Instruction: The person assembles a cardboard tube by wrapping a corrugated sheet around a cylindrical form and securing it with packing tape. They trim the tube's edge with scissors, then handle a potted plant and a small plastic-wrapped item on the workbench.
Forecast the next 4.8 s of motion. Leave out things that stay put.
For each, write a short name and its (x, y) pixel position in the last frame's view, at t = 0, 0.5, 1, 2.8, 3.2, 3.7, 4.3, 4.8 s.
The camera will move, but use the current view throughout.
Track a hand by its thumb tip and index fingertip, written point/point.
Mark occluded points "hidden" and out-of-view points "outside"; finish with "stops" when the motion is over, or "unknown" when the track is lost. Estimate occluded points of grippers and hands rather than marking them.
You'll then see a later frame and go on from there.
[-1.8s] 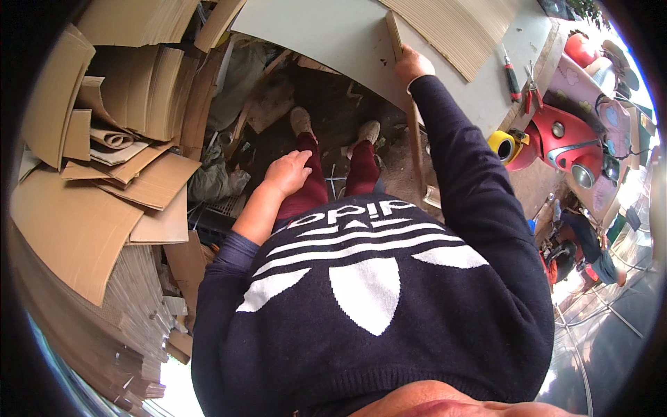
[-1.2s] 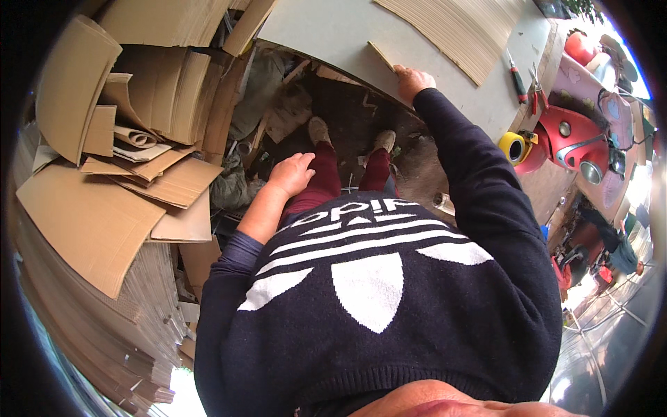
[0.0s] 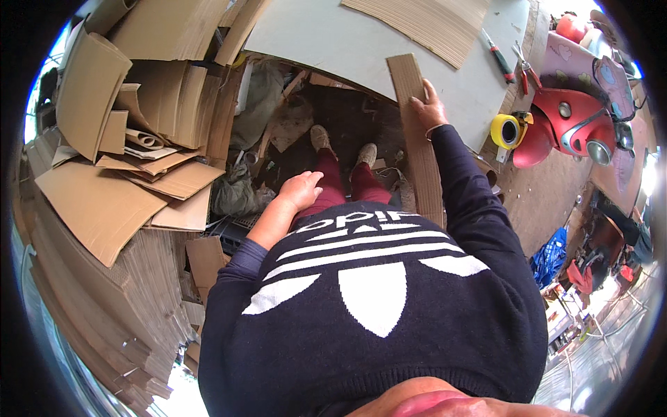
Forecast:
narrow cardboard strip: (419, 136) (430, 152) (365, 115) (225, 115) (203, 98) (169, 73) stops
large corrugated cardboard sheet: (429, 21) (429, 21) (429, 21) (429, 21) (429, 21) (429, 21) (429, 21) outside
left hand: (320, 191)/(320, 176) (317, 193)/(317, 178) (308, 194)/(307, 179) (257, 100)/(235, 116) (218, 76)/(197, 103) (201, 92)/(203, 102) (236, 81)/(239, 84) (343, 29)/(335, 26)
right hand: (411, 100)/(423, 80) (434, 116)/(448, 103) (354, 87)/(360, 66) (366, 141)/(357, 121) (411, 131)/(406, 130) (394, 151)/(400, 140) (407, 159)/(410, 150) (449, 71)/(456, 67)

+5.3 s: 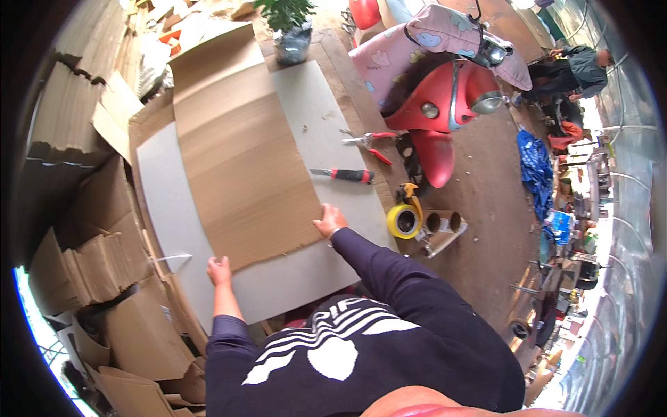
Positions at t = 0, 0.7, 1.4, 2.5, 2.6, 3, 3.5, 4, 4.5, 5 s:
large corrugated cardboard sheet: (242, 162) (248, 153) (240, 163) (230, 149) stops
flowering plant in plastic-wrapped pot: (291, 33) (291, 33) (291, 33) (291, 36) (291, 36) (293, 35) (299, 36) (304, 32) (325, 48) (336, 186)
left hand: (226, 259)/(212, 258) (238, 228)/(227, 216) (247, 191)/(232, 178) (252, 195)/(235, 180) (252, 195)/(235, 180) unknown
right hand: (314, 223)/(324, 206) (319, 244)/(319, 238) (317, 227)/(316, 223) (278, 42)/(325, 35) (278, 42)/(325, 36) (286, 46)/(325, 31) (295, 48)/(320, 35) (306, 37)/(315, 36) (338, 67)/(331, 66) (337, 218)/(336, 197)

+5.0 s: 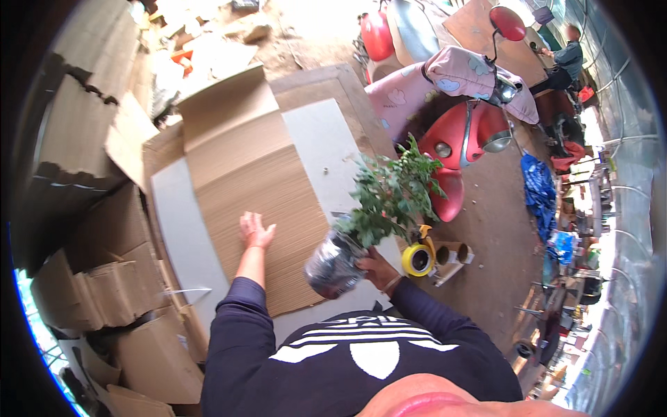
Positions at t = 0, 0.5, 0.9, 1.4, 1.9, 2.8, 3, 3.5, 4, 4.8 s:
flowering plant in plastic-wrapped pot: (360, 235) (363, 290) (367, 324) (412, 325) (449, 323) (464, 344) (470, 333) (486, 356) hidden hidden
white printed paper label: hidden hidden hidden hidden hidden hidden hidden hidden (454, 319) (423, 313)
left hand: (275, 229)/(261, 216) (335, 286)/(358, 291) (372, 336)/(390, 326) unknown
right hand: (358, 262)/(356, 240) (359, 326)/(372, 290) (383, 364)/(391, 325) (454, 353)/(450, 336) (463, 321)/(462, 317) (470, 342)/(476, 334) (468, 336)/(475, 328) (487, 352)/(491, 346) (470, 322)/(466, 320) (434, 317)/(432, 314)

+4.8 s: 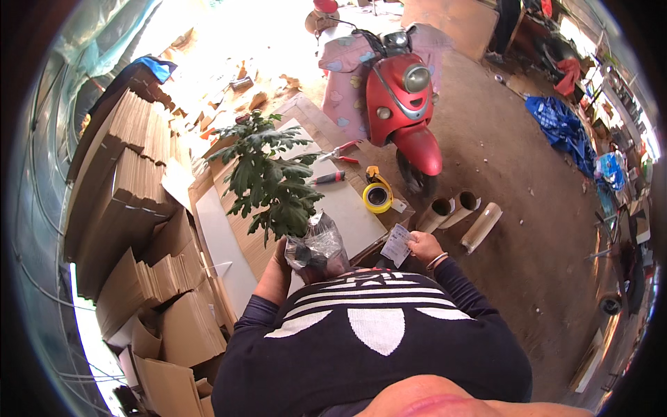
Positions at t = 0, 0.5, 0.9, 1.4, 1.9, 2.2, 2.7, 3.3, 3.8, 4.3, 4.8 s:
flowering plant in plastic-wrapped pot: hidden hidden (251, 250) (252, 251) (255, 262) (255, 248) (263, 247) (290, 233) (292, 230) (283, 242) (284, 243)
white printed paper label: (397, 245) (353, 245) (342, 239) (348, 191) (315, 167) stops
right hand: (406, 244)/(407, 244) (361, 242)/(365, 243) (352, 229)/(348, 230) (358, 185)/(355, 186) (315, 196)/(312, 196) (300, 239)/(299, 241) (295, 256)/(289, 228) (295, 227)/(291, 204) (302, 222)/(299, 201) (234, 138)/(228, 176) (271, 178)/(266, 184)

